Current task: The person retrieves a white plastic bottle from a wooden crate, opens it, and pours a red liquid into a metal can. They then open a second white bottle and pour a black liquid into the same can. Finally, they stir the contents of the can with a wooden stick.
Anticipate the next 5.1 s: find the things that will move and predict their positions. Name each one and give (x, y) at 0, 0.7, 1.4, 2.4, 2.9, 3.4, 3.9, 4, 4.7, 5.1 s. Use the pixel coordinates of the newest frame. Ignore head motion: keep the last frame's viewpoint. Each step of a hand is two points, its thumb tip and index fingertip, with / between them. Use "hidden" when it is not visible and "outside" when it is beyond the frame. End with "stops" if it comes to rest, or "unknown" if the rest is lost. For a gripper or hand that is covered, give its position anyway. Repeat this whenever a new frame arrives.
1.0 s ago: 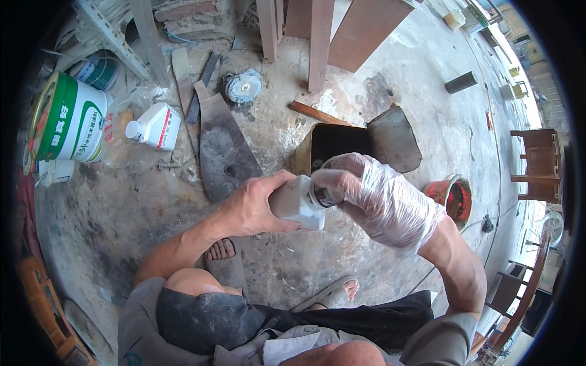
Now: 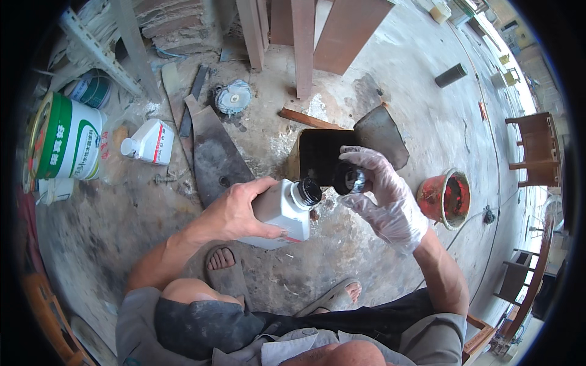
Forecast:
white plastic bottle of black dye: (280, 211) (266, 223) (258, 220) (256, 223) (257, 224) (256, 220) (264, 202) (258, 202) (256, 196) (268, 195)
black-stained bottle cap: (351, 178) (326, 183) (323, 184) (324, 186) (324, 186) (325, 186) (365, 153) (365, 148) (359, 142) (354, 138)
left hand: (278, 235)/(280, 189) (272, 240)/(272, 205) (265, 236)/(266, 202) (262, 239)/(267, 204) (268, 238)/(266, 206) (262, 239)/(267, 203) (260, 228)/(261, 172) (256, 229)/(255, 173) (256, 225)/(252, 175) (267, 222)/(265, 173)
right hand: (354, 193)/(347, 155) (330, 200)/(323, 172) (323, 202)/(318, 169) (324, 205)/(320, 169) (325, 206)/(319, 170) (327, 206)/(321, 174) (358, 177)/(369, 138) (366, 172)/(371, 133) (354, 152)/(355, 132) (354, 155)/(358, 124)

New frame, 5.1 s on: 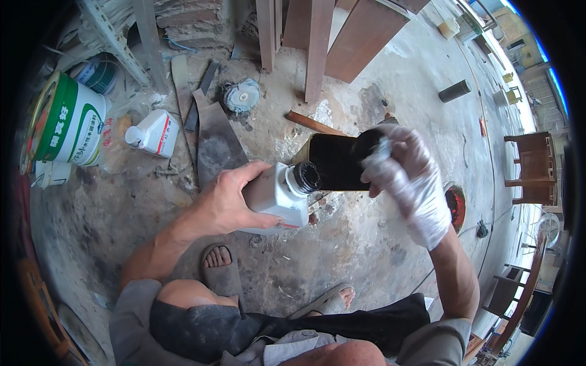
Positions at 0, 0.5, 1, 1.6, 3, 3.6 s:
white plastic bottle of black dye: (277, 195) (282, 197) (286, 201) (283, 199) (283, 198) (268, 116)
black-stained bottle cap: (370, 146) (314, 183) (316, 194) (308, 192) (304, 202) (281, 96)
left hand: (275, 222)/(275, 173) (281, 226)/(277, 174) (285, 226)/(284, 179) (280, 221)/(280, 180) (277, 219)/(283, 177) (271, 136)/(257, 102)
right hand: (370, 162)/(374, 134) (330, 201)/(315, 164) (326, 209)/(316, 163) (319, 210)/(312, 176) (312, 223)/(299, 185) (372, 179)/(333, 183)

